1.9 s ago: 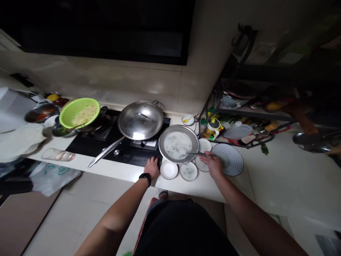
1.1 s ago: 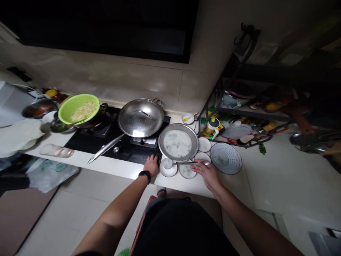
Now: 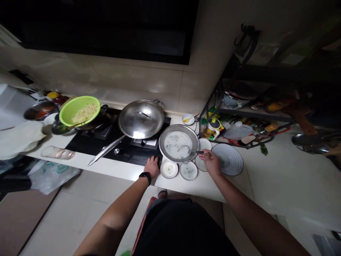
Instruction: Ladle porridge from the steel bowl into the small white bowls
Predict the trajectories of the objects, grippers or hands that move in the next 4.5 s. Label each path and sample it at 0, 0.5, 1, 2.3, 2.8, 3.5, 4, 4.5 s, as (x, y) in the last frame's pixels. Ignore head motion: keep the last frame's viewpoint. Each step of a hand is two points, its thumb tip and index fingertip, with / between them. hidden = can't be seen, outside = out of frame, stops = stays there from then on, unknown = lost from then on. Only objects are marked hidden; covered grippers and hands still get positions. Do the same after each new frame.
steel ladle: (194, 152) (201, 153) (233, 164) (198, 154) (218, 156) (232, 161) (193, 149) (197, 152)
right hand: (203, 149)/(202, 151) (215, 152)/(215, 155) (256, 170)/(256, 173) (209, 151)/(209, 153) (238, 159)/(236, 161) (241, 178)/(234, 173) (199, 151)/(198, 151) (209, 149)/(208, 151)

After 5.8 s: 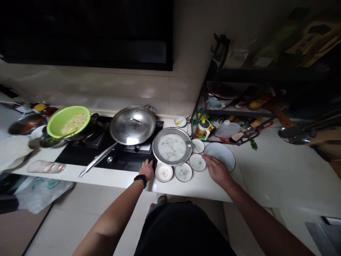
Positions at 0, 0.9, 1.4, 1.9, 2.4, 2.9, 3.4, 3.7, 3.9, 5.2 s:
steel ladle: (197, 151) (197, 149) (209, 148) (187, 150) (184, 155) (210, 156) (228, 161) (208, 154) (190, 151) (223, 158)
right hand: (205, 162)/(200, 159) (210, 147)/(211, 149) (222, 146)/(220, 148) (192, 157)/(190, 155) (194, 150)/(195, 153) (227, 155)/(228, 159) (237, 171)/(236, 168) (215, 171)/(211, 166) (195, 158)/(193, 157) (242, 161)/(243, 164)

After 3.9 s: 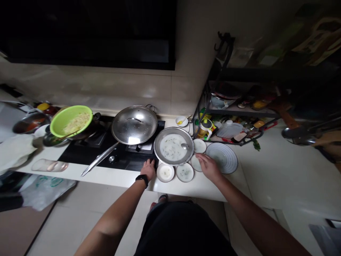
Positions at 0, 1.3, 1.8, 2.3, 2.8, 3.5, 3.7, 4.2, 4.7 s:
steel ladle: (192, 151) (225, 159) (225, 157) (189, 146) (193, 150) (212, 146) (207, 148) (186, 149) (184, 156)
right hand: (197, 159)/(194, 157) (245, 162)/(245, 165) (233, 173)/(225, 169) (193, 149)/(192, 149) (204, 147)/(204, 149) (222, 146)/(220, 148) (211, 159)/(207, 156) (191, 152)/(189, 152) (195, 152)/(195, 154)

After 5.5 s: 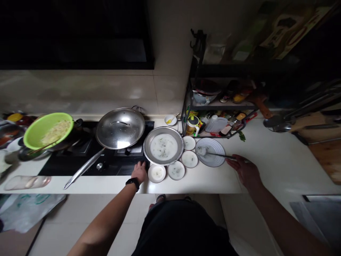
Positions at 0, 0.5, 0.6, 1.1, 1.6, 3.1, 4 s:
steel ladle: (217, 154) (218, 153) (213, 151) (179, 150) (182, 153) (181, 148) (190, 150)
right hand: (234, 154)/(235, 157) (225, 167)/(220, 164) (219, 166)/(215, 163) (183, 150)/(183, 150) (191, 148)/(192, 150) (188, 153)/(184, 152) (201, 147)/(202, 149)

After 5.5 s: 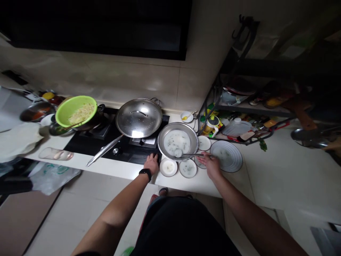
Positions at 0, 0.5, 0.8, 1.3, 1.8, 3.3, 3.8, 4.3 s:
steel ladle: (192, 155) (205, 156) (211, 168) (200, 174) (194, 148) (240, 158) (203, 146) (196, 148)
right hand: (202, 150)/(202, 153) (219, 154)/(216, 155) (226, 166)/(222, 167) (215, 195)/(201, 188) (200, 148)/(198, 148) (256, 166)/(253, 165) (211, 155)/(207, 153) (204, 145)/(204, 147)

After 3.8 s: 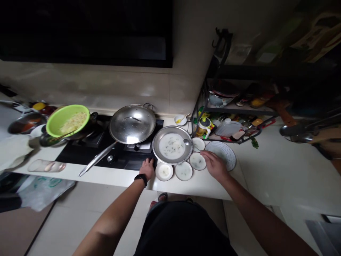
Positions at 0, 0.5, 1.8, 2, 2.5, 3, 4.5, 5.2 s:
steel ladle: (196, 148) (189, 150) (230, 156) (215, 150) (186, 149) (184, 152) (181, 151) (181, 154)
right hand: (203, 156)/(199, 154) (197, 146)/(198, 149) (238, 169)/(232, 165) (224, 164)/(218, 160) (192, 148)/(191, 149) (194, 148)/(194, 150) (187, 156)/(182, 155) (190, 149)/(191, 151)

